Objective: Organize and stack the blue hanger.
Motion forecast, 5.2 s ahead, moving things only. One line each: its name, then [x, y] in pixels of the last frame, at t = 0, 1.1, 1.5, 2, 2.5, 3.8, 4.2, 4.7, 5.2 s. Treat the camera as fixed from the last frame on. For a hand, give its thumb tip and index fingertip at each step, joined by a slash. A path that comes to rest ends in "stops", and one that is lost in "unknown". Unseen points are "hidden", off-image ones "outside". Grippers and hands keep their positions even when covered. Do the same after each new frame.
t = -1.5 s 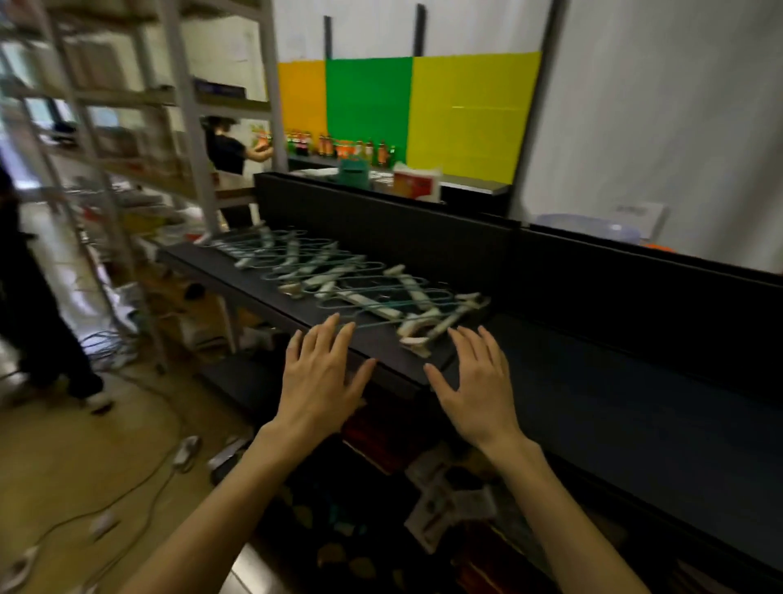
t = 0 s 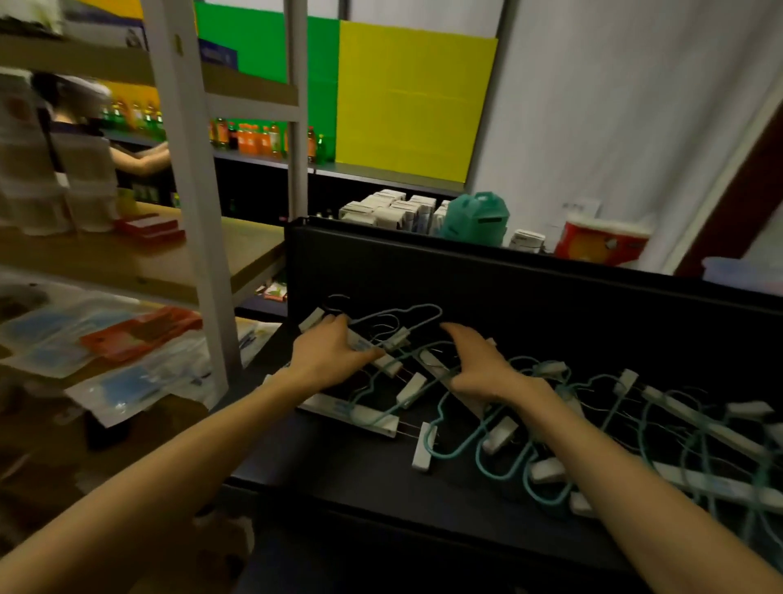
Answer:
blue hanger with metal hook: [361, 340] [357, 332] [390, 336] [382, 337] [385, 327] outside outside outside outside
blue hanger with metal hook: [410, 387] [413, 374] [453, 389] [442, 382] [434, 378] outside outside outside outside
left hand: [383, 349]/[351, 326] [379, 344]/[352, 317] [413, 346]/[380, 321] [399, 352]/[365, 328] [404, 346]/[388, 292] outside outside outside outside
right hand: [446, 383]/[441, 329] [417, 385]/[424, 341] [461, 392]/[457, 355] [452, 393]/[440, 358] [445, 394]/[456, 346] outside outside outside outside

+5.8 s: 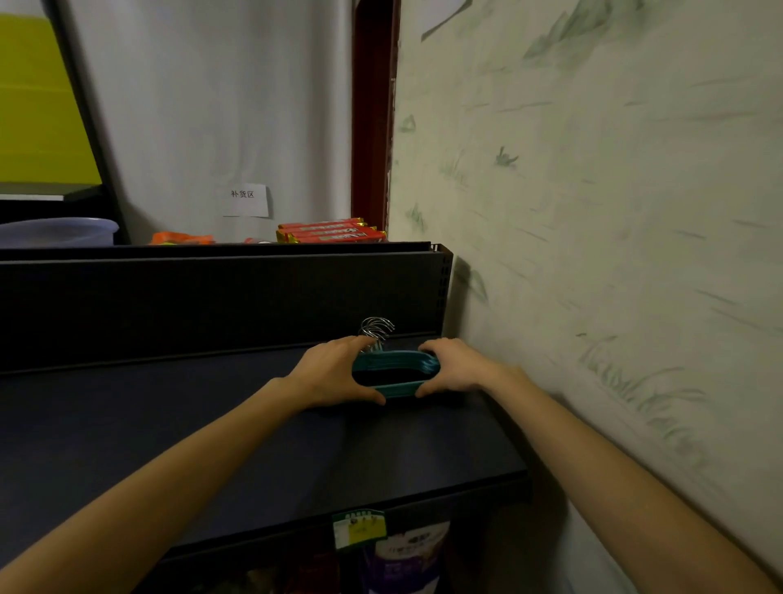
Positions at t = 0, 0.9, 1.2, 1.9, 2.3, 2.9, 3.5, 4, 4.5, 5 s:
left hand: [384, 398]/[373, 341] [77, 424]/[70, 373] outside outside outside outside outside outside outside outside
right hand: [416, 395]/[417, 356] [170, 405]/[212, 351] outside outside outside outside outside outside outside outside

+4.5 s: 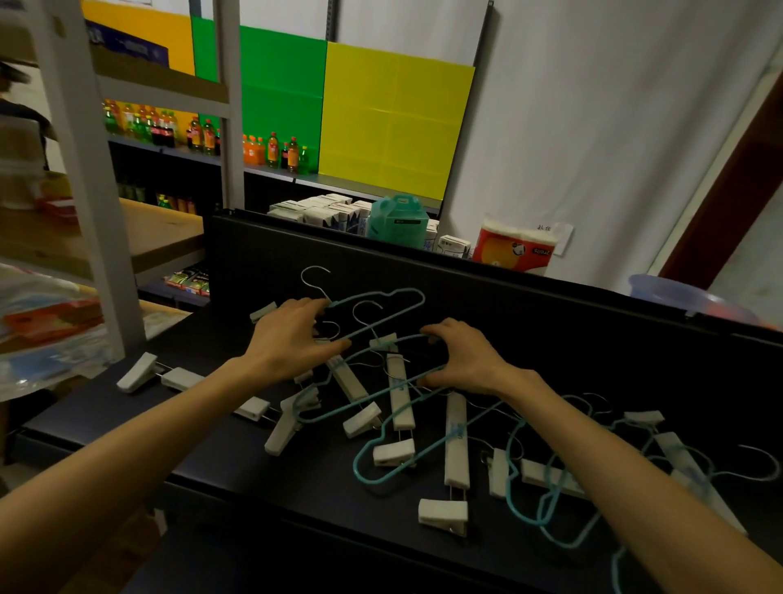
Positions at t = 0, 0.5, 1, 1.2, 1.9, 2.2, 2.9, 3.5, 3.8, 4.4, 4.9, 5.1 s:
blue hanger with metal hook: [336, 325] [418, 341] [774, 471] outside outside outside outside outside outside outside hidden hidden
blue hanger with metal hook: [385, 372] [464, 397] outside outside outside outside outside outside outside hidden hidden hidden
left hand: [349, 338]/[329, 296] [429, 357]/[416, 303] outside/[758, 410] outside outside outside outside outside outside outside outside outside
right hand: [419, 379]/[421, 327] [497, 423]/[518, 366] outside outside outside outside outside outside outside outside outside outside

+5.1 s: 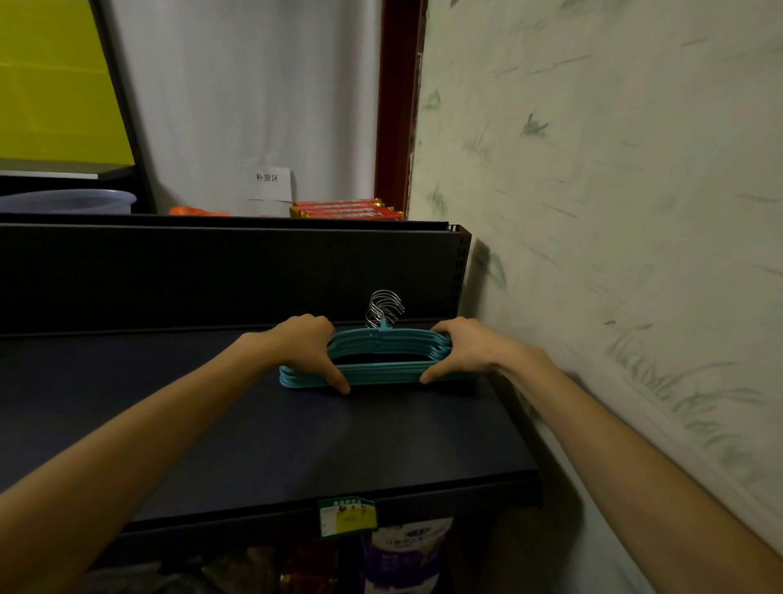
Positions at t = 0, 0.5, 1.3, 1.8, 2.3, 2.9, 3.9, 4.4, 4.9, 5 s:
left hand: [347, 389]/[333, 349] [351, 388]/[335, 331] outside outside outside outside outside outside outside outside
right hand: [423, 383]/[426, 342] [420, 385]/[430, 323] outside outside outside outside outside outside outside outside

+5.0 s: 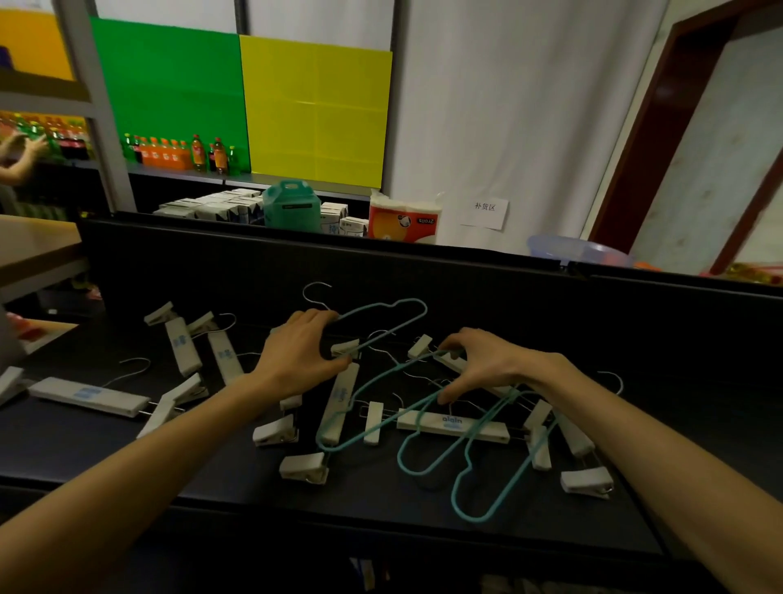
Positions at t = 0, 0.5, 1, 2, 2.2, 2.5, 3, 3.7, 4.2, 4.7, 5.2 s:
blue hanger with metal hook: [339, 333] [401, 329] [737, 388] outside outside outside outside outside hidden hidden hidden
blue hanger with metal hook: [401, 387] [443, 394] outside outside outside outside outside hidden hidden hidden hidden
left hand: [353, 352]/[336, 306] [406, 345]/[400, 292] [756, 421]/[732, 354] outside outside outside outside outside outside outside outside
right hand: [438, 396]/[439, 345] [476, 416]/[501, 355] outside outside outside outside outside outside outside outside outside

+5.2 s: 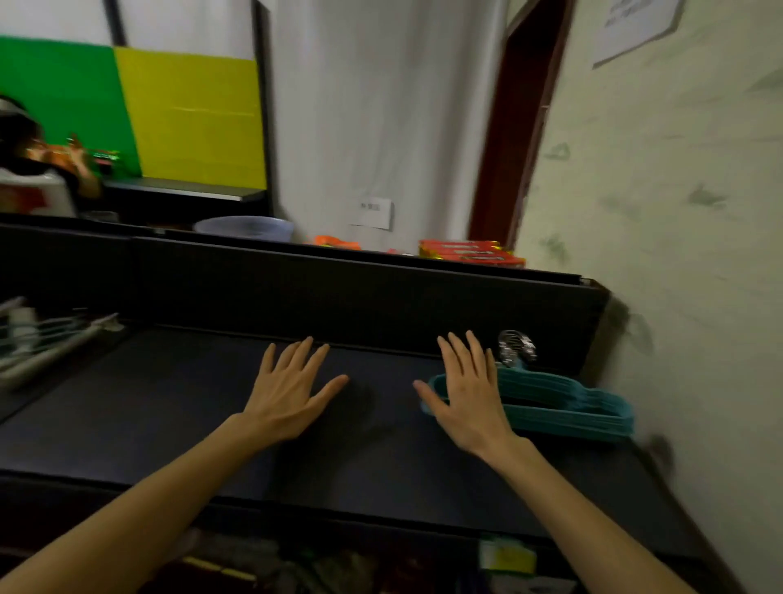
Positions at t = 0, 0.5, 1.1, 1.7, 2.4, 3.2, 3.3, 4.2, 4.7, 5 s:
blue hanger with metal hook: hidden hidden outside outside outside outside outside [261, 376] [460, 316] [473, 328]
blue hanger with metal hook: hidden hidden outside outside outside outside outside [353, 490] [525, 401] [529, 386]
left hand: [330, 375]/[316, 338] outside outside outside outside outside outside [257, 399]/[282, 328] [456, 334]/[449, 286] [467, 349]/[458, 299]
right hand: [408, 377]/[432, 334] outside/[20, 347] outside outside outside outside outside [325, 510]/[389, 435] [508, 432]/[539, 365] [512, 411]/[524, 346]

